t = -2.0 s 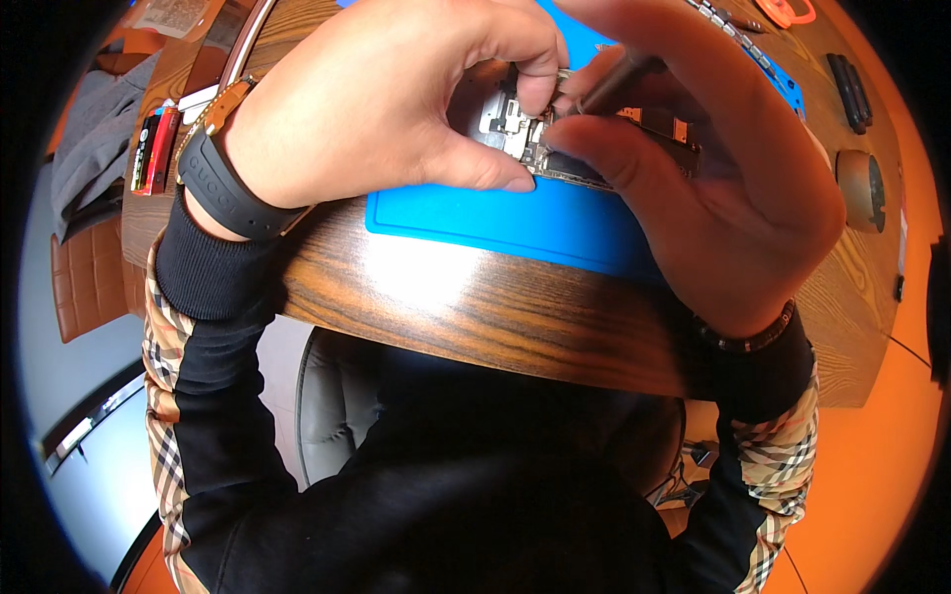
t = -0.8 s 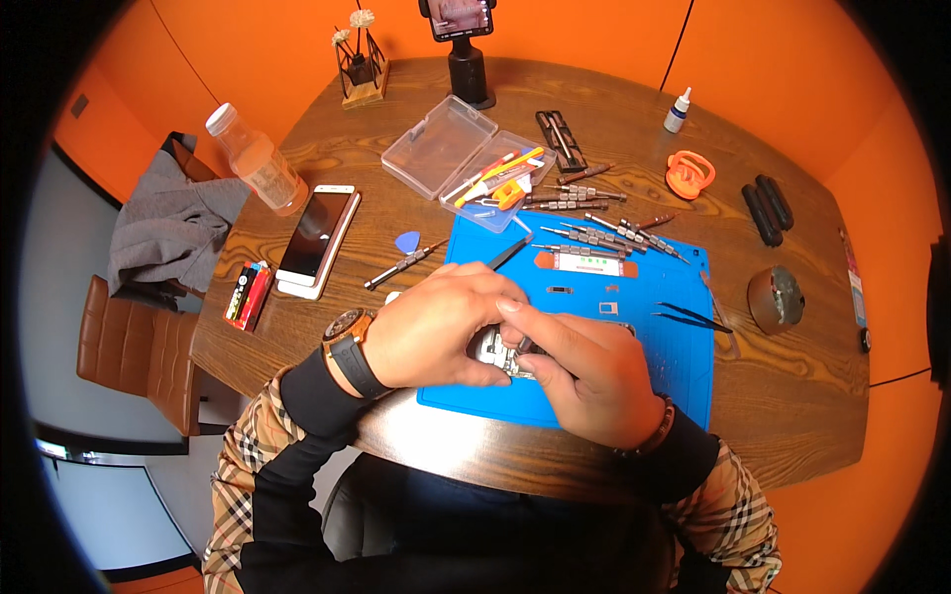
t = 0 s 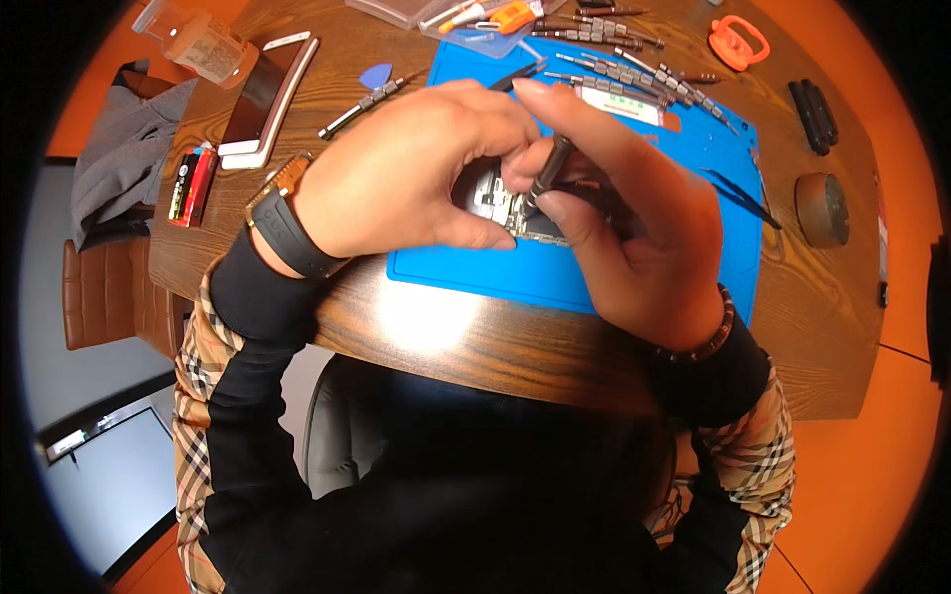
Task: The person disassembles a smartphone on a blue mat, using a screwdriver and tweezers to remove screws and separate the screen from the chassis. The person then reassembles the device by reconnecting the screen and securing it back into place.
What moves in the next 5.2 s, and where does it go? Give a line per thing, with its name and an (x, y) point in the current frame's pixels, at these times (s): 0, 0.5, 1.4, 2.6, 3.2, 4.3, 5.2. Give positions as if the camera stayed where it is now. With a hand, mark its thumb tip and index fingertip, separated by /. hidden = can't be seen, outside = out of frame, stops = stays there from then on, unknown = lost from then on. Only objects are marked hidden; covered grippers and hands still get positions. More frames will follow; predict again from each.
metal precision screwdriver: (550, 168) (579, 144) (669, 121) hidden hidden (839, 183) (720, 186)
left hand: (494, 237)/(499, 179) (494, 232)/(498, 181) (553, 201)/(559, 180) (639, 235)/(647, 219) (634, 226)/(652, 212) (462, 151)/(475, 87) (491, 219)/(561, 121)
right hand: (558, 200)/(525, 105) (561, 175)/(575, 60) (658, 139)/(694, 38) (797, 120)/(859, 100) (783, 103)/(847, 77) (831, 171)/(873, 150) (687, 201)/(763, 89)

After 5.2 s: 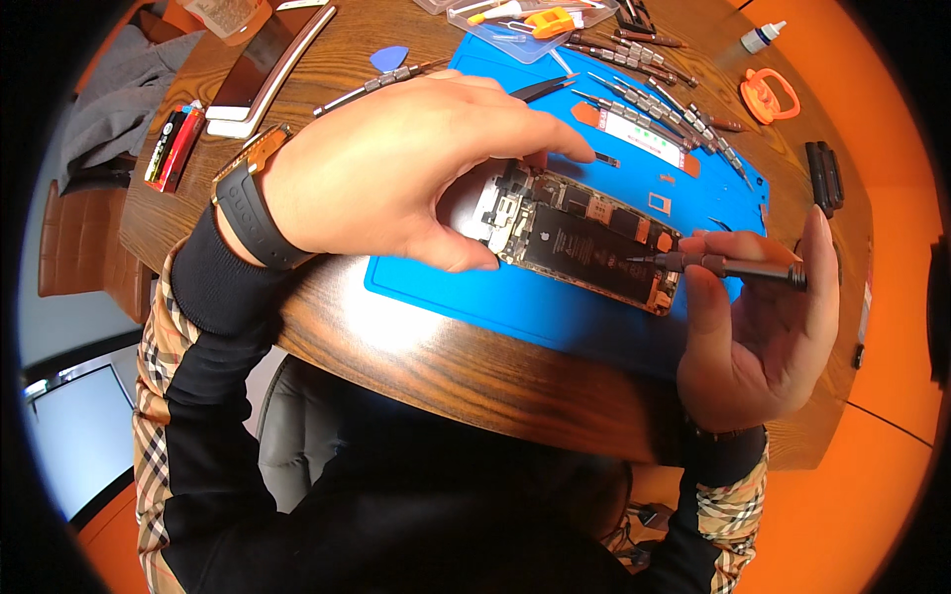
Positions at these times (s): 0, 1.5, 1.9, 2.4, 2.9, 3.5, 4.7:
left hand: (478, 243)/(575, 153) (468, 241)/(562, 155) (462, 243)/(565, 160) (464, 241)/(575, 153) (457, 246)/(571, 151) (455, 246)/(571, 152) (480, 249)/(591, 154)
right hand: (689, 271)/(804, 181) (683, 277)/(794, 172) (692, 279)/(804, 180) (699, 271)/(801, 179) (706, 265)/(811, 185) stops

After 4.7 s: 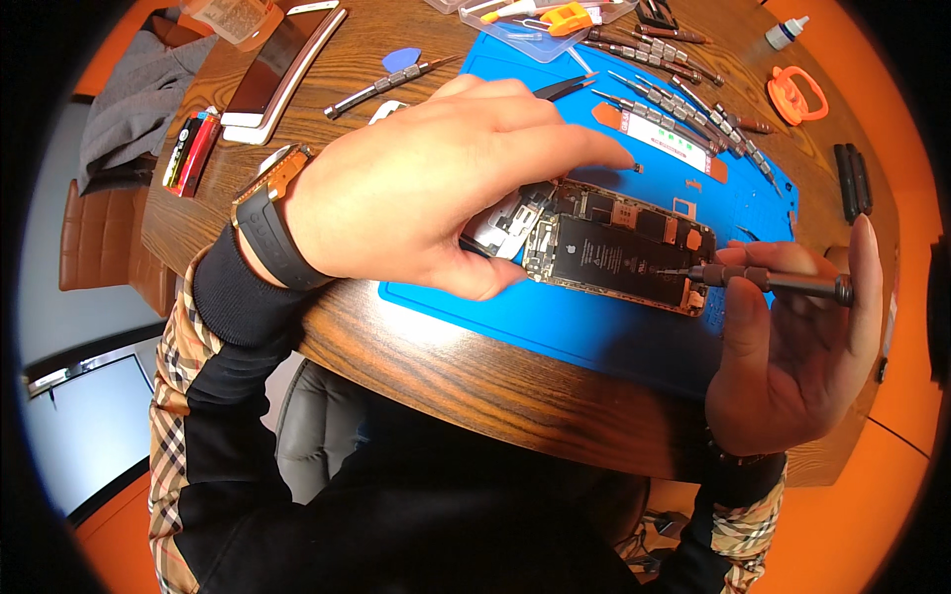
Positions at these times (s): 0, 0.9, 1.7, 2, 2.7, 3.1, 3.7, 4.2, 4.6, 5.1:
metal precision screwdriver: (764, 279) (766, 272) (795, 273) (844, 261) (832, 265) (828, 251) (773, 247) (626, 239) (609, 238) (597, 241)
phone screen assembly with metal backplate: (490, 223) (479, 217) (470, 211) (465, 202) (487, 218) (497, 221) (493, 214) stops
left hand: (501, 257)/(616, 158) (474, 246)/(585, 134) (452, 241)/(579, 150) (438, 244)/(566, 160) (502, 280)/(611, 165) (514, 275)/(619, 169) (501, 250)/(626, 162) (503, 246)/(618, 165) (513, 246)/(624, 163) (503, 246)/(617, 162)
right hand: (739, 279)/(851, 191) (744, 275)/(846, 193) (779, 273)/(883, 200) (838, 257)/(916, 224) (835, 264)/(893, 196) (823, 252)/(856, 167) (799, 261)/(854, 191) (595, 257)/(618, 150) (583, 260)/(592, 166) (571, 259)/(568, 174)

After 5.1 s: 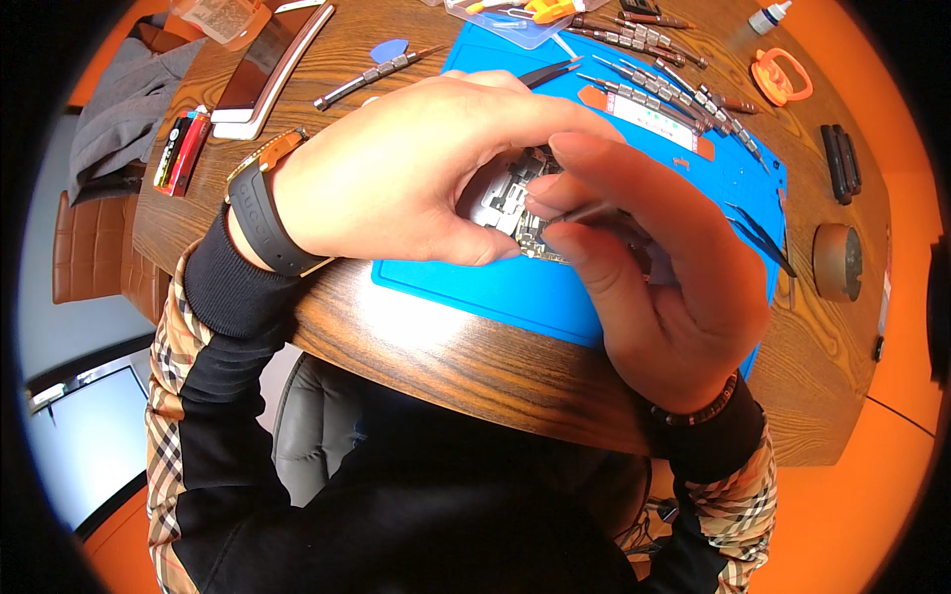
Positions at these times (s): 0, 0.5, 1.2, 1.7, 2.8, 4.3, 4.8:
metal precision screwdriver: (588, 212) (568, 209) hidden hidden (556, 202) stops
left hand: (495, 228)/(605, 140) (506, 230)/(609, 142) (514, 243)/(608, 150) (519, 252)/(607, 152) (516, 224)/(595, 141) (537, 253)/(634, 148) (511, 244)/(605, 149)
right hand: (564, 234)/(558, 146) (554, 228)/(517, 145) (526, 259)/(490, 214) (528, 255)/(488, 212) (532, 223)/(513, 139) (519, 240)/(483, 141) (532, 223)/(516, 88)

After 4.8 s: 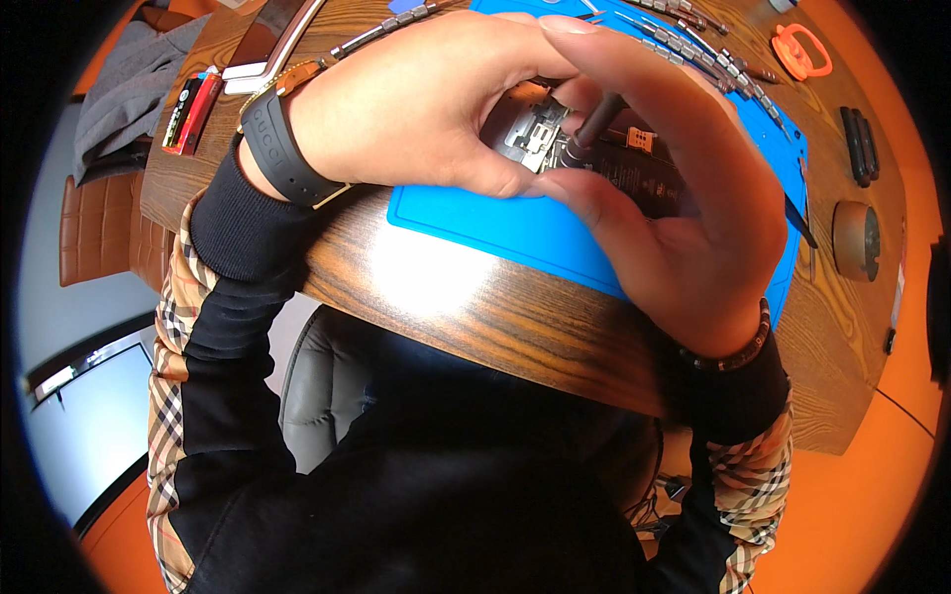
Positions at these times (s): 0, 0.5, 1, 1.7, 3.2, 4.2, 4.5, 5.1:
metal precision screwdriver: (593, 126) (666, 101) (703, 99) (757, 95) hidden (699, 150) (707, 123) (638, 117)
phone screen assembly with metal backplate: (510, 125) (511, 126) (512, 100) (512, 100) (512, 100) (512, 100) (500, 124) (506, 126)
left hand: (537, 186)/(632, 95) (524, 180)/(602, 100) (553, 179)/(579, 139) (534, 124)/(540, 109) (729, 206)/(747, 205) (474, 161)/(571, 54) (502, 175)/(627, 80) (506, 167)/(594, 104)
right hand: (562, 158)/(550, 15) (642, 123)/(697, 8) (708, 106)/(743, 38) (685, 146)/(795, 53) (461, 479)/(407, 465) (627, 181)/(709, 63) (645, 135)/(741, 17) (584, 150)/(659, 1)

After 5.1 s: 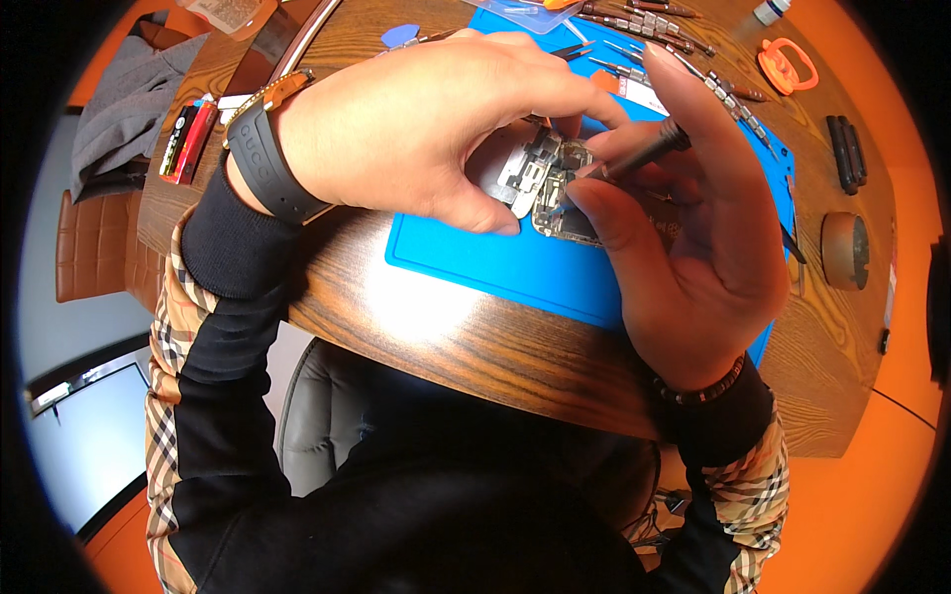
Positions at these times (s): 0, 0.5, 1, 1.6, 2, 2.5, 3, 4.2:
metal precision screwdriver: (627, 159) (621, 157) (607, 156) (583, 194) stops
phone screen assembly with metal backplate: (498, 163) (507, 167) stops
left hand: (499, 203)/(584, 139) (527, 201)/(579, 139) (529, 208)/(600, 141) (529, 206)/(625, 133) (524, 206)/(622, 132) (545, 236)/(660, 123) (524, 230)/(633, 124) (527, 228)/(631, 141)
right hand: (575, 190)/(650, 41) (568, 189)/(589, 34) (554, 198)/(608, 40) (559, 218)/(563, 116) (564, 220)/(568, 125) (570, 218)/(583, 125) (567, 219)/(566, 134) (566, 212)/(568, 111)

